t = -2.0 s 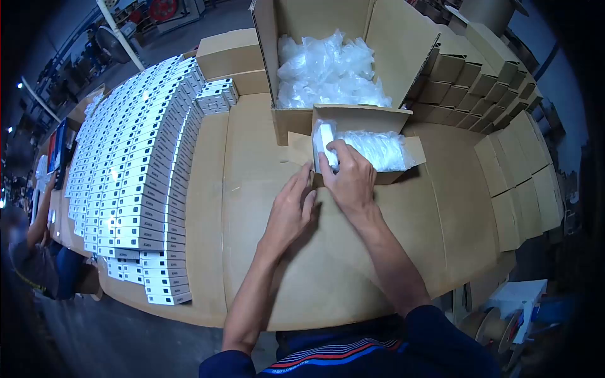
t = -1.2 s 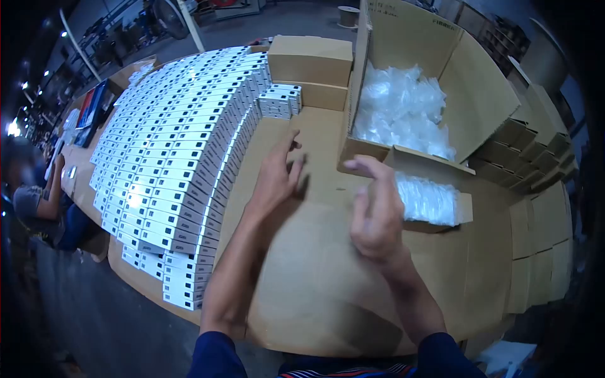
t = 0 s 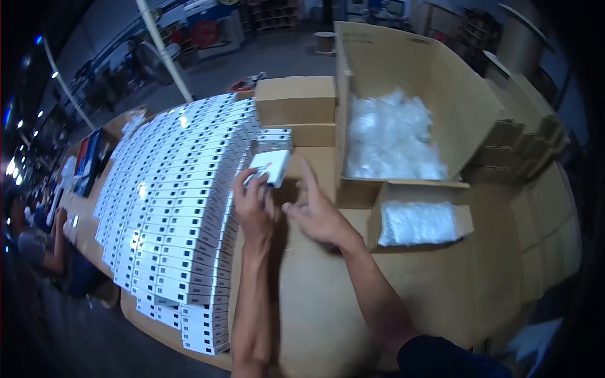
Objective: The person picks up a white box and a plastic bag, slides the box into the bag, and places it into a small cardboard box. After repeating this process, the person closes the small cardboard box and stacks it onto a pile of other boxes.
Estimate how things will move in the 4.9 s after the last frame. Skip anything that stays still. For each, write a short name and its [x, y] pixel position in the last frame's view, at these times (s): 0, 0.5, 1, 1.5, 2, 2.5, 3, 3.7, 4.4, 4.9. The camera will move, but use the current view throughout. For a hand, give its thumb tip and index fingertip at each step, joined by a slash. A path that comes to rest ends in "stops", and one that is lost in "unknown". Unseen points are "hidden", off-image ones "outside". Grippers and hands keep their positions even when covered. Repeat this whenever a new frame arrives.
white box with logo: [269, 167] [453, 140] [454, 114] [466, 225] [434, 309] [427, 315] [468, 313] [449, 319] [443, 317] [424, 329]
clear plastic bag: hidden hidden [427, 103] [436, 253] [406, 322] [397, 338] [399, 349] [407, 350] [398, 341] [398, 334]
left hand: [267, 190]/[265, 177] [410, 160]/[392, 138] [417, 92]/[409, 94] [424, 253]/[426, 245] [399, 326]/[401, 323] [404, 353]/[392, 330] [405, 352]/[398, 334] [409, 355]/[400, 329] [398, 349]/[387, 328] [399, 349]/[390, 326]
right hand: [288, 207]/[307, 158] [448, 156]/[438, 150] [431, 128]/[439, 111] [470, 231]/[452, 248] [424, 329]/[421, 322] [417, 336]/[416, 332] [471, 324]/[473, 324] [421, 345]/[447, 336] [431, 333]/[445, 328] [436, 327]/[440, 310]

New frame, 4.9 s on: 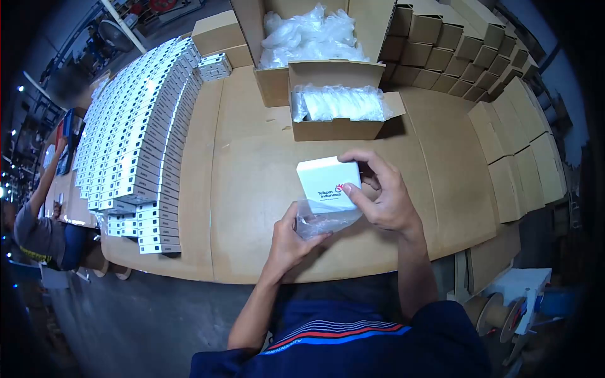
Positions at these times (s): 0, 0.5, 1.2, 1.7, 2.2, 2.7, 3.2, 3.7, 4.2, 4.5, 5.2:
white box with logo: [330, 185] [323, 195] [311, 189] [320, 194] [315, 197] [324, 196] [315, 196] [318, 197] [310, 196] [313, 203] [309, 214]
clear plastic bag: [326, 215] [325, 226] [312, 211] [314, 211] [319, 209] [322, 213] [317, 212] [319, 214] [313, 211] [313, 215] [309, 218]
left hand: [330, 233]/[315, 206] [307, 218]/[312, 202] [284, 203]/[285, 198] [287, 202]/[275, 191] [285, 199]/[277, 196] [308, 208]/[295, 190] [289, 201]/[290, 197] [304, 205]/[293, 193] [284, 194]/[288, 196] [283, 193]/[286, 192] [285, 200]/[287, 197]
right hand: [346, 186]/[342, 160] [337, 177]/[339, 172] [334, 205]/[340, 195] [339, 207]/[344, 200] [344, 195]/[345, 185] [347, 192]/[352, 182] [342, 192]/[346, 183] [345, 192]/[348, 186] [340, 191]/[344, 185] [343, 196]/[339, 187] [319, 214]/[318, 200]

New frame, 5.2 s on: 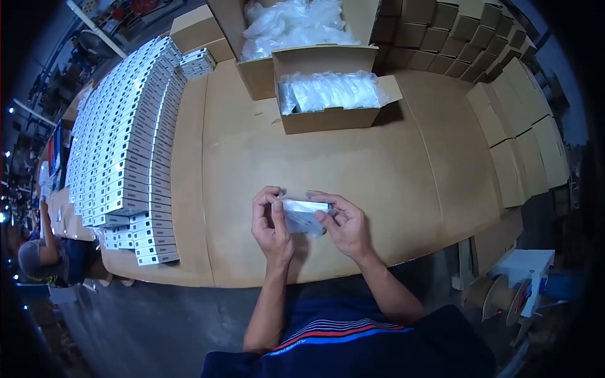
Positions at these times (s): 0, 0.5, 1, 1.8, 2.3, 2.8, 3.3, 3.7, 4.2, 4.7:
small brown cardboard box: [329, 97] [329, 97] [329, 97] [329, 97] [329, 97] [334, 90] [332, 91] [328, 91] [331, 92] [338, 125]
white box with logo: [305, 214] [301, 212] [315, 204] [315, 208] [314, 205] [298, 81] [295, 86] [292, 98] [296, 99] [301, 133]
clear plastic bag: [305, 218] [301, 213] [314, 204] [315, 210] [314, 208] [298, 81] [295, 86] [292, 98] [296, 99] [301, 133]
left hand: [278, 201]/[280, 198] [271, 210]/[273, 207] [302, 206]/[303, 192] [283, 200]/[286, 184] [305, 216]/[304, 197] [309, 134]/[274, 83] [306, 117]/[282, 85] [307, 123]/[277, 84] [315, 125]/[282, 83] [322, 158]/[285, 111]
right hand: [316, 213]/[314, 198] [327, 206]/[319, 200] [340, 185]/[341, 178] [331, 218]/[325, 200] [337, 214]/[332, 201] [301, 97]/[308, 78] [288, 102]/[292, 89] [277, 128]/[293, 94] [369, 136]/[387, 114] [362, 151]/[383, 113]

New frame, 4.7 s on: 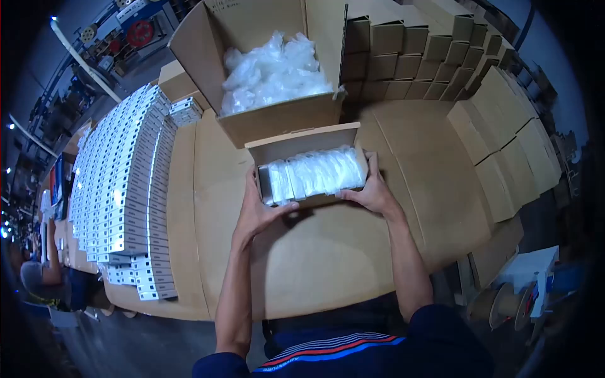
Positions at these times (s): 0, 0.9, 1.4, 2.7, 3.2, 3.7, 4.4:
small brown cardboard box: [310, 173] [310, 197] [314, 200] [313, 198] [312, 200] [311, 199] [322, 197]
left hand: [298, 205]/[262, 163] [312, 211]/[257, 174] [288, 218]/[275, 209] [293, 230]/[302, 212] [306, 227]/[303, 224] [306, 224]/[299, 222] [297, 224]/[272, 182]
right hand: [335, 195]/[355, 155] [327, 223]/[347, 177] [331, 213]/[350, 181] [331, 227]/[328, 208] [327, 223]/[331, 222] [326, 220]/[334, 219] [346, 226]/[366, 175]

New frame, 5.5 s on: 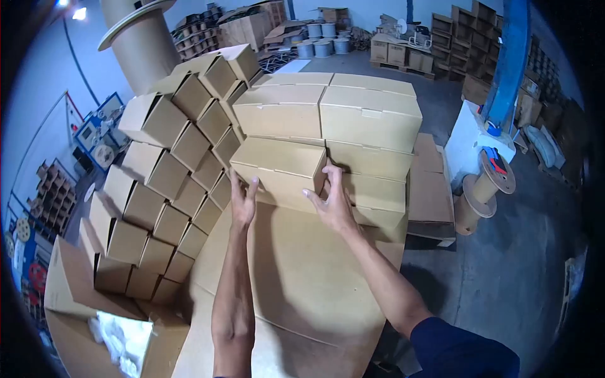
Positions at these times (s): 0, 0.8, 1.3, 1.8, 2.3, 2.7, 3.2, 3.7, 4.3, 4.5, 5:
small brown cardboard box: [279, 170] [280, 166] [286, 158] stops
small brown cardboard box: [153, 120] [153, 120] [153, 120] [142, 119] [102, 93] [112, 248] outside outside outside outside outside
left hand: [256, 178]/[235, 163] [261, 184]/[247, 169] [207, 150]/[199, 156] [122, 119]/[130, 134] [95, 104]/[109, 105] [58, 299]/[77, 279] outside outside outside outside outside
right hand: [305, 189]/[325, 168] [312, 189]/[326, 174] [282, 187]/[293, 170] [148, 142]/[149, 91] [106, 136]/[108, 80] [145, 227]/[109, 96] outside/[226, 364] outside outside outside outside

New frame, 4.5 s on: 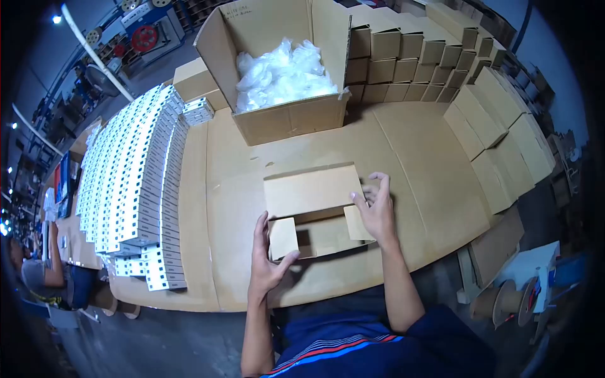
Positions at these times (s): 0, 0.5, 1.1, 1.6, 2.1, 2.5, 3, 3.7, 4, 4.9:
small brown cardboard box: [320, 227] [327, 185] [318, 132] stops
white box with logo: hidden hidden hidden hidden [184, 106] [186, 108] [182, 119] [302, 39] [302, 35] [322, 54]
clear plastic bag: hidden hidden hidden hidden hidden hidden hidden hidden [258, 44] [296, 59]
clear plastic bag: hidden hidden hidden hidden hidden hidden hidden hidden [257, 51] [241, 78]
left hand: [299, 252]/[264, 213] [307, 202]/[285, 176] [301, 138]/[280, 121] [272, 142]/[272, 140] [202, 131]/[193, 120] [195, 119]/[192, 105] [184, 132]/[182, 125] [258, 71]/[252, 69] [251, 49]/[250, 51] [238, 81]/[234, 82]
right hand: [353, 194]/[365, 180] [351, 195]/[358, 166] [341, 135]/[345, 112] [362, 116]/[367, 109] [220, 140]/[212, 120] [206, 111]/[206, 94] [194, 123]/[199, 104] [303, 58]/[295, 52] [292, 51]/[292, 41] [312, 61]/[306, 64]

